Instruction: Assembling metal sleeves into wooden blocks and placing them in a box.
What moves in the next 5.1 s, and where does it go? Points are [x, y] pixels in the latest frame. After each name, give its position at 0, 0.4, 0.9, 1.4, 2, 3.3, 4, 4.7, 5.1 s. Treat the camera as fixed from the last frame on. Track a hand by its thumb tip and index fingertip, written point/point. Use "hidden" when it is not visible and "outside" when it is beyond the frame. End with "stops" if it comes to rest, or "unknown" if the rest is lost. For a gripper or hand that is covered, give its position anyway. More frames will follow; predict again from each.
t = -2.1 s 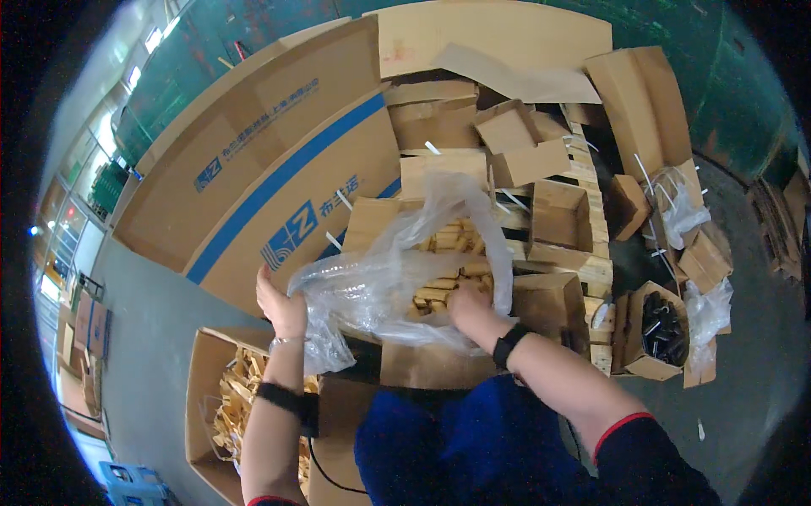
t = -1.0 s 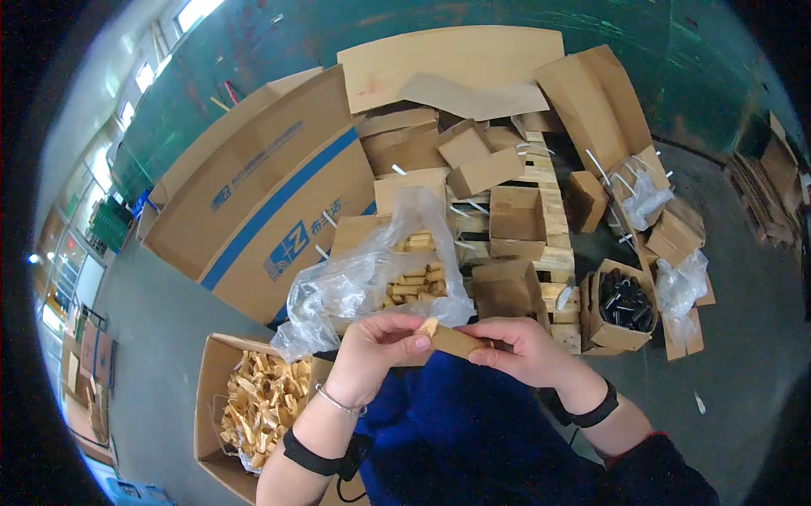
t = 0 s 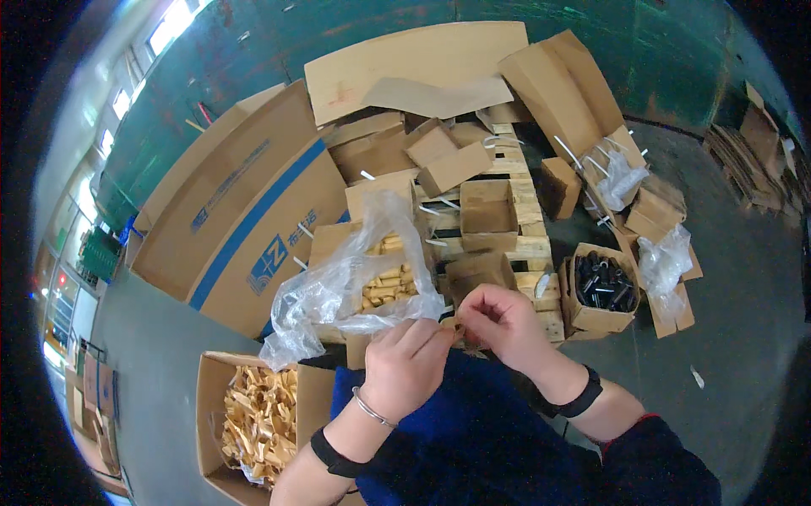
brown paper sleeve wrapper: [452, 331] [438, 346] [444, 338] [444, 344] [454, 362] [261, 358] hidden hidden hidden
black metal sleeve: hidden hidden hidden [447, 349] [452, 353] [489, 311] [499, 312] stops
left hand: [446, 340]/[446, 337] [403, 340]/[400, 340] [413, 330]/[414, 329] [414, 342]/[419, 350] [432, 347]/[446, 353] [259, 373]/[268, 382] [211, 441]/[201, 425] [393, 300]/[391, 292] [377, 298]/[374, 299]
right hand: [459, 317]/[462, 318] [498, 292]/[498, 294] [448, 366]/[458, 344] [448, 367]/[454, 345] [447, 333]/[451, 334] [484, 303]/[495, 301] [247, 398]/[254, 383] [439, 392]/[437, 372] [429, 384]/[425, 366]

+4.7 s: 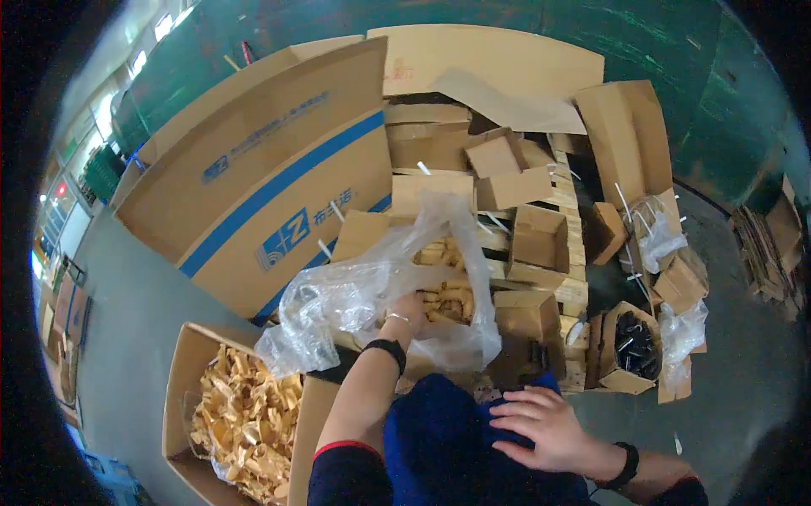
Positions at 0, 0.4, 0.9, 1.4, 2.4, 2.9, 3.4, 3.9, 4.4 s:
brown paper sleeve wrapper: hidden hidden [494, 454] [518, 458] [537, 463] [531, 447] [534, 452] [543, 456] [526, 475]
left hand: [432, 310]/[432, 299] [423, 307]/[417, 306] [476, 459]/[491, 449] [510, 458]/[510, 452] [526, 466]/[522, 452] [512, 460]/[505, 454] [511, 453]/[498, 459] [516, 458]/[503, 467] [514, 457]/[513, 472]
right hand: [505, 441]/[506, 419] [500, 434]/[501, 414] [529, 437]/[522, 430] [532, 459]/[536, 450] [531, 497]/[541, 468] [520, 476]/[547, 453] [539, 467]/[548, 443] [560, 433]/[554, 436] [544, 486]/[557, 469]

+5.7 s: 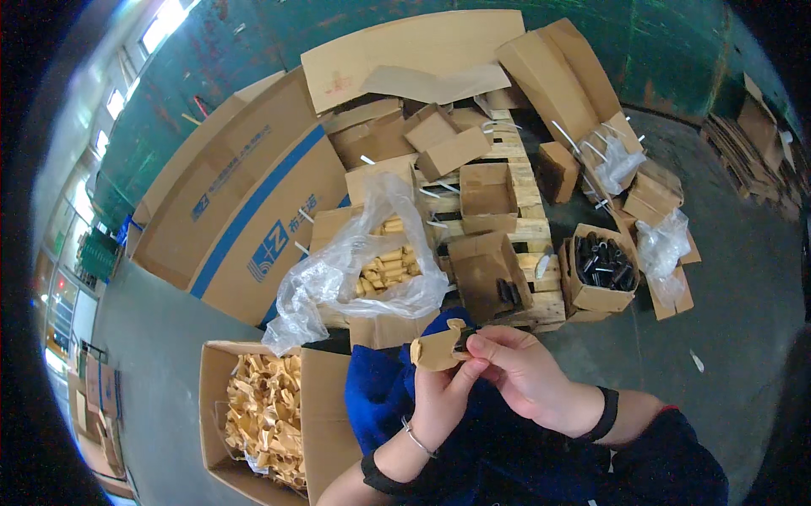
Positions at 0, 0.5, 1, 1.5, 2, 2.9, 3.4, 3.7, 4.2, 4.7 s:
brown paper sleeve wrapper: [437, 349] [443, 348] [449, 359] [404, 371] [410, 375] [271, 406] hidden hidden hidden hidden
black metal sleeve: [466, 338] [469, 335] [470, 339] [433, 339] [432, 338] [499, 292] [496, 291] stops
left hand: [480, 357]/[476, 347] [466, 344]/[478, 335] [448, 350]/[457, 347] [370, 376]/[380, 383] [379, 365]/[394, 366] [267, 416]/[270, 415] [247, 457]/[248, 457] [238, 440]/[215, 426] [381, 282]/[383, 271] [410, 259]/[409, 248]
right hand: [481, 336]/[469, 338] [478, 345]/[471, 342] [477, 346]/[470, 348] [446, 342]/[445, 343] [444, 342]/[451, 342] [496, 287]/[502, 285] [362, 293]/[346, 292] [260, 369]/[262, 359] [433, 366]/[434, 347] [443, 362]/[439, 341]

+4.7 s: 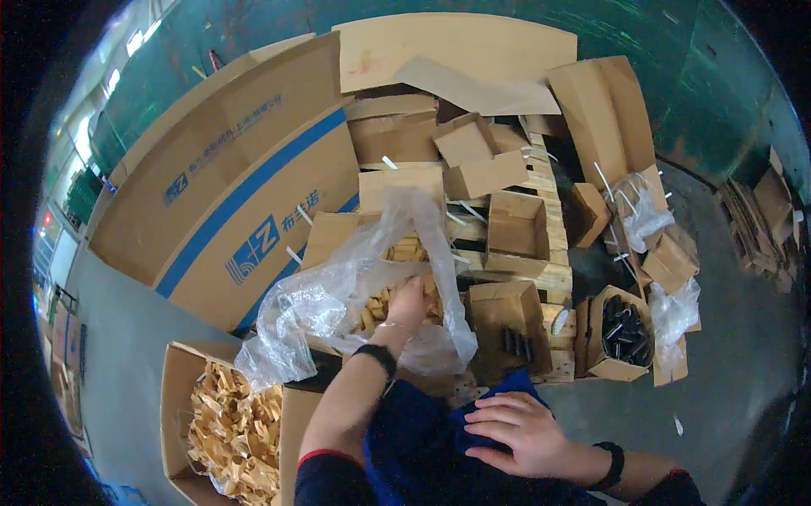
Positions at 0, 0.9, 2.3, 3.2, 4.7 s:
brown paper sleeve wrapper: hidden [473, 480] [503, 462] [477, 484] [156, 426]
black metal sleeve: hidden hidden hidden [470, 465] [588, 334]
left hand: [424, 293]/[424, 279] [484, 492]/[475, 455] [514, 469]/[491, 456] [444, 460]/[488, 472] [175, 439]/[174, 434]
right hand: [473, 450]/[473, 429] [486, 481]/[491, 475] [536, 459]/[533, 443] [528, 496]/[537, 464] [613, 352]/[614, 349]

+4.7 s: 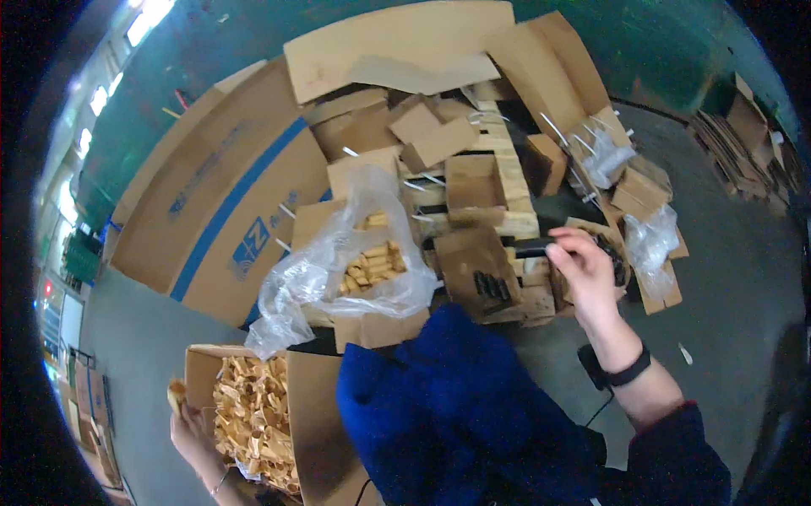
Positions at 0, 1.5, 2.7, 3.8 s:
black metal sleeve: [532, 248] hidden [491, 313] [491, 313]
brown paper sleeve wrapper: hidden hidden [442, 380] [431, 392]
left hand: [194, 403]/[194, 402] [400, 280]/[401, 267] [438, 384]/[433, 372] [409, 387]/[403, 389]
right hand: [551, 253]/[553, 252] [438, 295]/[432, 287] [452, 379]/[454, 372] [457, 413]/[442, 375]

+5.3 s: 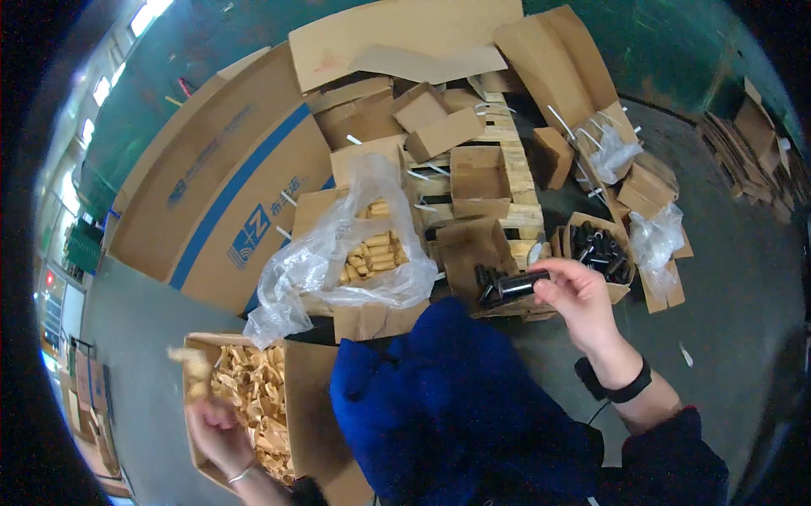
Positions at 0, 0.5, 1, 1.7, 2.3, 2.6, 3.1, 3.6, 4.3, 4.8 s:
black metal sleeve: [522, 283] [489, 268] [475, 274] [455, 282] stops
brown paper sleeve wrapper: hidden hidden hidden [388, 345] [431, 393] [432, 400] [395, 393] [446, 425] [443, 402] [449, 412]
black metal sleeve: hidden hidden hidden hidden hidden hidden hidden [435, 418] [443, 406] [466, 400]
left hand: [201, 400]/[211, 407] [244, 371]/[226, 363] [368, 262]/[369, 253] [387, 349]/[359, 287] [428, 400]/[421, 379] [424, 404]/[422, 401] [367, 404]/[358, 410] [416, 420]/[409, 414] [411, 398]/[427, 411] [438, 405]/[438, 414]
right hand: [530, 296]/[529, 272] [479, 270]/[483, 262] [473, 284]/[475, 267] [410, 350]/[398, 326] [442, 394]/[443, 385] [438, 407]/[443, 395] [510, 305]/[503, 311] [449, 438]/[442, 413] [443, 432]/[448, 411] [453, 414]/[465, 397]

